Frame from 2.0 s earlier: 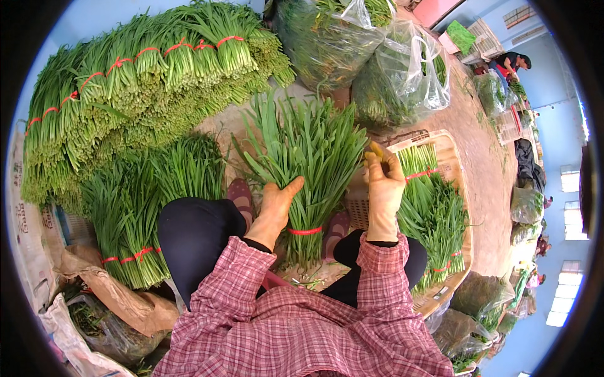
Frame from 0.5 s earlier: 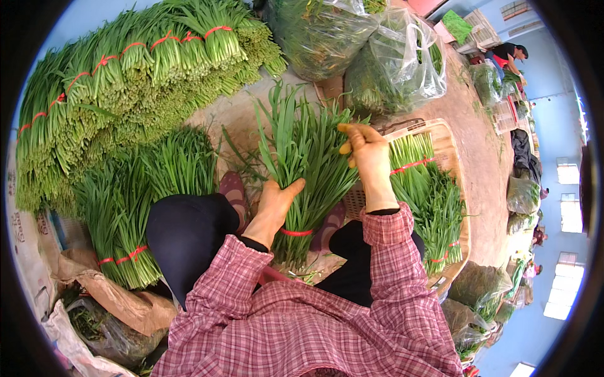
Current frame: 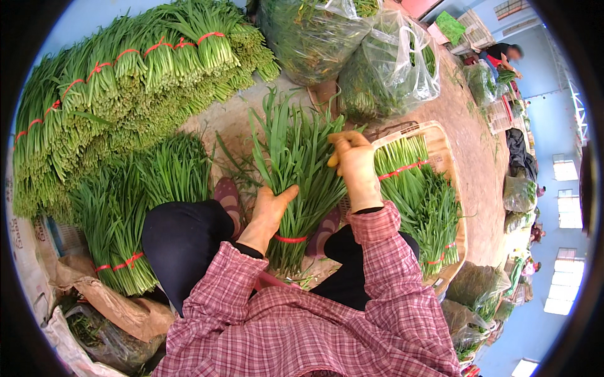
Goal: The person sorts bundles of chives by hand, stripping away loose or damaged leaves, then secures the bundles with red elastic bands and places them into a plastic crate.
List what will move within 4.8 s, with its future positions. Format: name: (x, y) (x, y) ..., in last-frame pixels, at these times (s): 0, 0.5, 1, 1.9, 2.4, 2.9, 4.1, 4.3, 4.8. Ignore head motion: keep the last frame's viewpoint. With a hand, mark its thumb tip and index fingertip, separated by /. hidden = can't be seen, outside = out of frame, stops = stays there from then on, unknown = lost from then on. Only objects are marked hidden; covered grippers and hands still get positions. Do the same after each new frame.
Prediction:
chive bundle with red band: (297, 187) (297, 187) (299, 182) (301, 178) (271, 162) (298, 193) (303, 228) (307, 224) (305, 221)
left hand: (297, 189)/(293, 178) (295, 190)/(291, 180) (293, 174)/(286, 165) (289, 175)/(280, 161) (244, 146)/(248, 140) (297, 220)/(320, 182) (267, 160)/(276, 164) (278, 167)/(284, 164) (281, 178)/(283, 161)
right hand: (336, 137)/(331, 138) (335, 135)/(333, 137) (311, 172)/(319, 160) (328, 152)/(331, 144) (302, 214)/(299, 193) (338, 173)/(304, 191) (306, 236)/(311, 178) (309, 229)/(315, 174) (303, 230)/(316, 174)

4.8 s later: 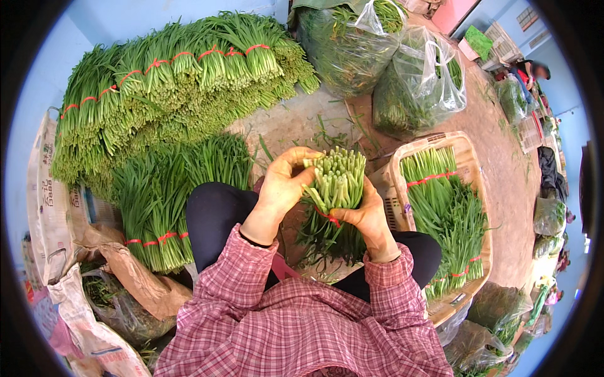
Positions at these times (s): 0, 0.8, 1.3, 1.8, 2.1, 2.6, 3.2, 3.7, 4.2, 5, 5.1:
chive bundle with red band: (334, 207) (332, 208) (337, 208) (334, 209) (334, 204) (336, 204) (333, 204) (322, 209) stops
left hand: (315, 167)/(318, 152) (328, 179)/(323, 144) (332, 185)/(330, 154) (324, 164)/(326, 143) (323, 167)/(322, 151) (318, 166)/(320, 149) (307, 146)/(313, 142) (307, 169)/(318, 159) (305, 162)/(311, 151) (314, 159)/(311, 166) (321, 161)/(319, 168)
right hand: (331, 213)/(347, 168) (324, 207)/(342, 169) (325, 198)/(350, 170) (322, 198)/(353, 175) (324, 193)/(353, 171) (331, 191)/(357, 170) (325, 201)/(352, 172) (319, 215)/(341, 179) (319, 214)/(339, 182) (316, 220)/(334, 185) (317, 220)/(335, 185)

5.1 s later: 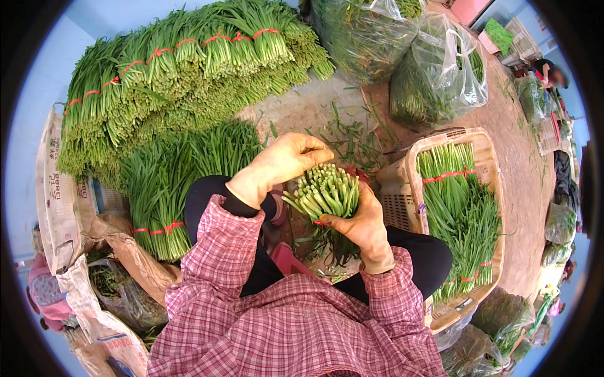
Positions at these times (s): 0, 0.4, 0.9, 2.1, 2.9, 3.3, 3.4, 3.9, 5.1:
chive bundle with red band: (327, 209) (329, 211) (319, 216) (331, 200) (306, 171) (303, 198) (313, 200) (315, 207) (312, 171)
red cloth rag: (355, 173) (355, 173) (355, 173) hidden hidden (290, 131) (320, 129) (348, 144) hidden
left hand: (329, 154)/(327, 162) (321, 167)/(325, 169) (314, 173)/(320, 167) (336, 167)/(328, 137) (310, 143)/(303, 129) (320, 146)/(314, 125) (330, 153)/(326, 136) (343, 168)/(342, 149) (322, 143)/(322, 117)
right hand: (323, 218)/(345, 180) (326, 219)/(341, 182) (319, 227)/(333, 186) (349, 174)/(355, 153) (348, 165)/(351, 166) (318, 132)/(325, 118) (333, 114)/(339, 108) (328, 124)/(327, 114) (346, 154)/(361, 124)

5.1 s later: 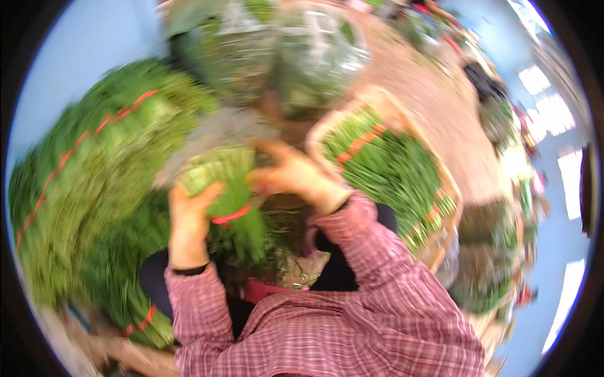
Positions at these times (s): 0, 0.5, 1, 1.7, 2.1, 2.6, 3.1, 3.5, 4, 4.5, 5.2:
chive bundle with red band: (233, 207) (342, 139) (461, 199) (451, 187) (411, 199) stops
chive bundle with red band: (127, 283) (127, 283) (127, 283) (127, 283) (127, 283) (127, 283) (142, 290) (136, 289) (135, 180) (235, 180) (257, 178)
left hand: (225, 182)/(217, 159) (313, 186)/(328, 113) (405, 228)/(429, 205) (392, 217)/(416, 218) (397, 215)/(414, 210) (256, 184)/(243, 158) (173, 304)/(149, 316) (161, 309)/(145, 308) (171, 285)/(189, 235) (224, 198)/(215, 180) (213, 190)/(212, 182)
right hand: (252, 179)/(253, 146) (379, 156)/(375, 127) (431, 226)/(425, 213) (416, 240)/(433, 215) (419, 226)/(427, 206) (418, 216)/(439, 198) (438, 192)/(446, 181) (371, 174)/(371, 146) (220, 171)/(200, 164) (258, 192)/(256, 170) (275, 196)/(265, 182)

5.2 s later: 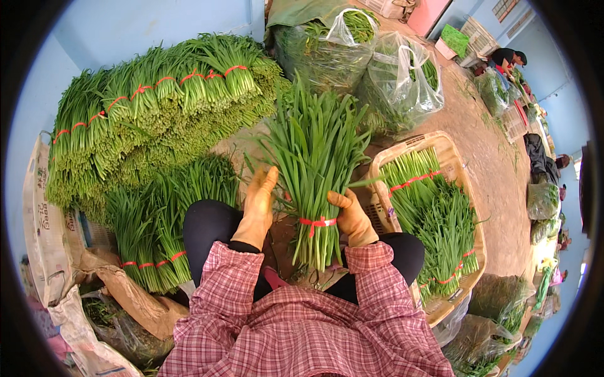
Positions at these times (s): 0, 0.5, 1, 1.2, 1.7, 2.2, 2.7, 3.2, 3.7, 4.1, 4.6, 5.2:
chive bundle with red band: (316, 174) (305, 176) (306, 175) (307, 178) (294, 172) (289, 172) (287, 170) (297, 175) (301, 179) (307, 179) (312, 184) (315, 187)
left hand: (275, 169)/(273, 164) (290, 181)/(286, 175) (288, 179)/(285, 170) (298, 185)/(292, 175) (290, 178)/(286, 173) (289, 178)/(284, 175) (281, 175)/(279, 173) (296, 179)/(295, 176) (300, 186)/(298, 180) (306, 189)/(305, 184) (312, 197)/(312, 192) (314, 201)/(312, 195)
right hand: (327, 195)/(321, 181) (325, 187)/(321, 178) (322, 183)/(323, 176) (320, 179)/(320, 173) (315, 183)/(319, 173) (302, 179)/(308, 174) (312, 240)/(310, 241) (304, 155)/(303, 152) (316, 149)/(316, 148) (321, 133)/(320, 132) (319, 100)/(317, 97) (341, 80)/(331, 82)

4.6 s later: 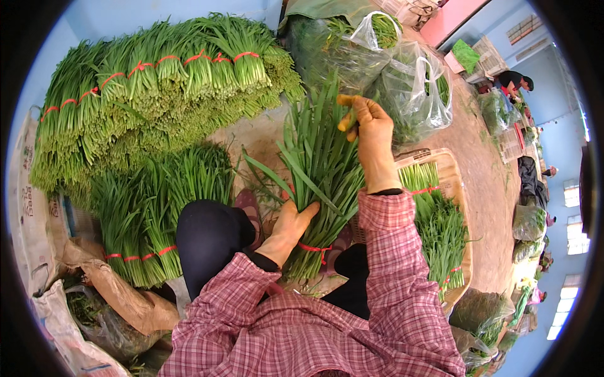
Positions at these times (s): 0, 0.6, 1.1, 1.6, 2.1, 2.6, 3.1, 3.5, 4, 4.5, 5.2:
chive bundle with red band: (319, 191) (323, 195) (326, 194) (327, 195) (329, 183) (318, 178) (327, 171) (314, 183) (290, 173) (280, 156) (347, 220)
left hand: (316, 205)/(316, 198) (318, 209)/(316, 201) (320, 212)/(318, 202) (320, 214)/(317, 204) (314, 200)/(311, 187) (306, 191)/(300, 184) (327, 201)/(321, 173) (303, 185)/(294, 176) (273, 167)/(260, 162) (252, 166)/(268, 160) (323, 215)/(309, 150)
right hand: (342, 106)/(339, 102) (371, 90)/(358, 90) (371, 88)/(365, 87) (360, 92)/(356, 88) (352, 176)/(364, 164) (335, 172)/(340, 160) (324, 200)/(327, 185) (326, 202)/(321, 188) (318, 222)/(320, 194) (329, 221)/(346, 181) (348, 201)/(369, 157)

